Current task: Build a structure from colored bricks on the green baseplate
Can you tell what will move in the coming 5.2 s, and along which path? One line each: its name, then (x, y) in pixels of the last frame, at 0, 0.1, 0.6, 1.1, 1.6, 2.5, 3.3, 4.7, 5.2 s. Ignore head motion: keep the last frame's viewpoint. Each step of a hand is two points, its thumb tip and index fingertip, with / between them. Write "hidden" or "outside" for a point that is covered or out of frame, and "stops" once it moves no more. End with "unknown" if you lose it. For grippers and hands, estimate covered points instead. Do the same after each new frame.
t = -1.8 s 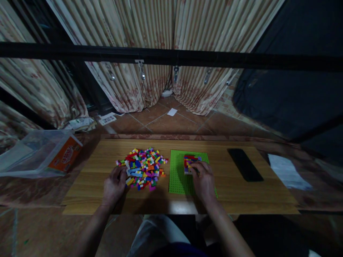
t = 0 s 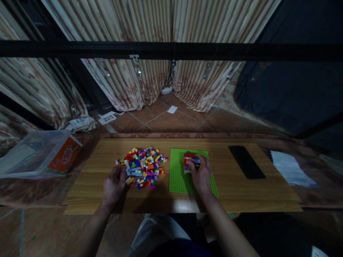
small lavender brick: hidden hidden hidden hidden (162, 177) (199, 166) (201, 166) hidden hidden
right hand: (190, 161)/(196, 155) (190, 161)/(195, 155) (173, 173)/(170, 169) (148, 179)/(144, 176) (163, 179)/(158, 178) (202, 169)/(198, 167) (202, 167)/(202, 162) (172, 183)/(166, 180) (171, 184)/(166, 183)

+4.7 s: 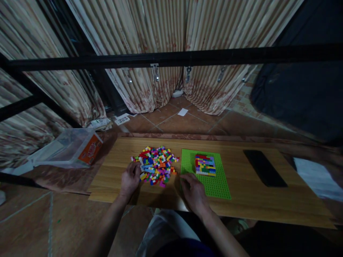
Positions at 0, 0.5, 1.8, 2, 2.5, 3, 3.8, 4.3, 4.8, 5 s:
small magenta brick: (162, 186) (162, 186) (162, 186) (162, 186) (161, 184) (170, 180) (177, 186) (181, 189) (181, 187) (181, 186)
small orange brick: hidden hidden hidden hidden hidden hidden (188, 189) (207, 172) (208, 166) (208, 166)
left hand: (139, 165)/(141, 166) (139, 166)/(141, 166) (139, 166)/(141, 166) (139, 166)/(142, 166) (139, 166)/(141, 166) (152, 176)/(153, 171) (189, 194)/(189, 194) (182, 186)/(183, 186) stops
right hand: (184, 181)/(178, 178) (183, 182)/(178, 181) (171, 184)/(166, 184) (172, 184)/(168, 185) (162, 185)/(161, 185) (173, 183)/(169, 182) (191, 192)/(184, 193) (210, 176)/(204, 172) (212, 168)/(207, 167) (212, 167)/(208, 167)

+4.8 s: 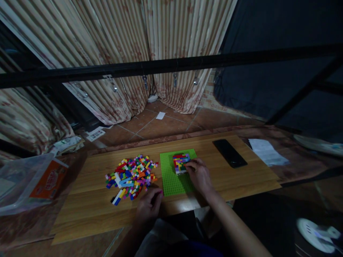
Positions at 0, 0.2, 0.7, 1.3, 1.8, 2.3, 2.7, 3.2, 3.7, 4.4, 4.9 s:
left hand: (162, 194)/(164, 194) (162, 194)/(164, 193) (162, 194)/(164, 193) (161, 195)/(162, 189) (160, 196)/(161, 186) (162, 196)/(162, 187) (163, 195)/(163, 190) stops
right hand: (189, 167)/(184, 166) (188, 165)/(185, 166) (187, 166)/(186, 165) (182, 177)/(179, 175) (164, 193)/(160, 193) (167, 190)/(163, 192) (186, 170)/(183, 170) (186, 167)/(182, 167) (188, 166)/(187, 163) stops

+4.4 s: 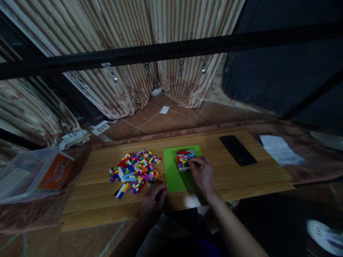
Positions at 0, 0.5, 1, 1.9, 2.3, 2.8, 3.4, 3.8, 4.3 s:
small magenta brick: (165, 191) (165, 190) (163, 188) (196, 166) (195, 165) stops
right hand: (191, 162)/(189, 161) (191, 162)/(189, 161) (167, 189)/(162, 183) (198, 167)/(197, 166) (196, 166)/(196, 165) (197, 164)/(193, 164) (200, 160)/(198, 158) (193, 159)/(194, 158) (193, 161)/(194, 160)

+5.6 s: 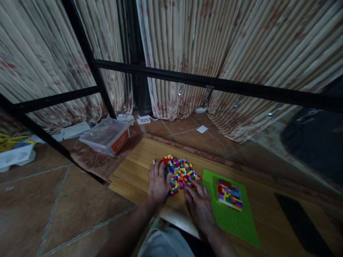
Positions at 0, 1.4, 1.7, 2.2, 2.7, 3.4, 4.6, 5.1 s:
long light blue brick: hidden (192, 206) (197, 228) (205, 233) (205, 206) (197, 200) stops
small green brick: hidden hidden hidden (217, 249) (241, 222) (238, 200) (239, 201) hidden
small yellow brick: hidden (199, 208) (204, 231) (213, 240) (211, 211) (202, 202) stops
small white brick: hidden (195, 206) (201, 228) (210, 236) (209, 208) (200, 200) stops
left hand: (170, 174)/(165, 163) (198, 212)/(193, 208) (212, 240)/(203, 232) (220, 247)/(212, 244) (213, 212)/(210, 213) (201, 204)/(201, 204) stops
right hand: (189, 194)/(184, 186) (202, 215)/(197, 211) (209, 242)/(204, 237) (222, 253)/(214, 248) (242, 220)/(237, 217) (239, 203)/(236, 200) (243, 204)/(240, 200) (207, 205)/(201, 202)

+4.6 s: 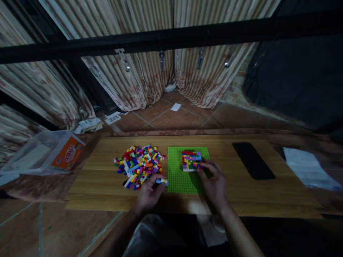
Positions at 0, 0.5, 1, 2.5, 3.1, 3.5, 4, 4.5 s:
small yellow brick: (166, 181) (165, 181) (165, 182) (194, 167) (195, 166) hidden hidden hidden
right hand: (200, 168)/(199, 165) (168, 183)/(163, 182) (169, 183)/(164, 183) (195, 168)/(195, 169) (196, 168)/(195, 170) (185, 182)/(181, 179) (169, 182)/(165, 180) (168, 182)/(165, 182)

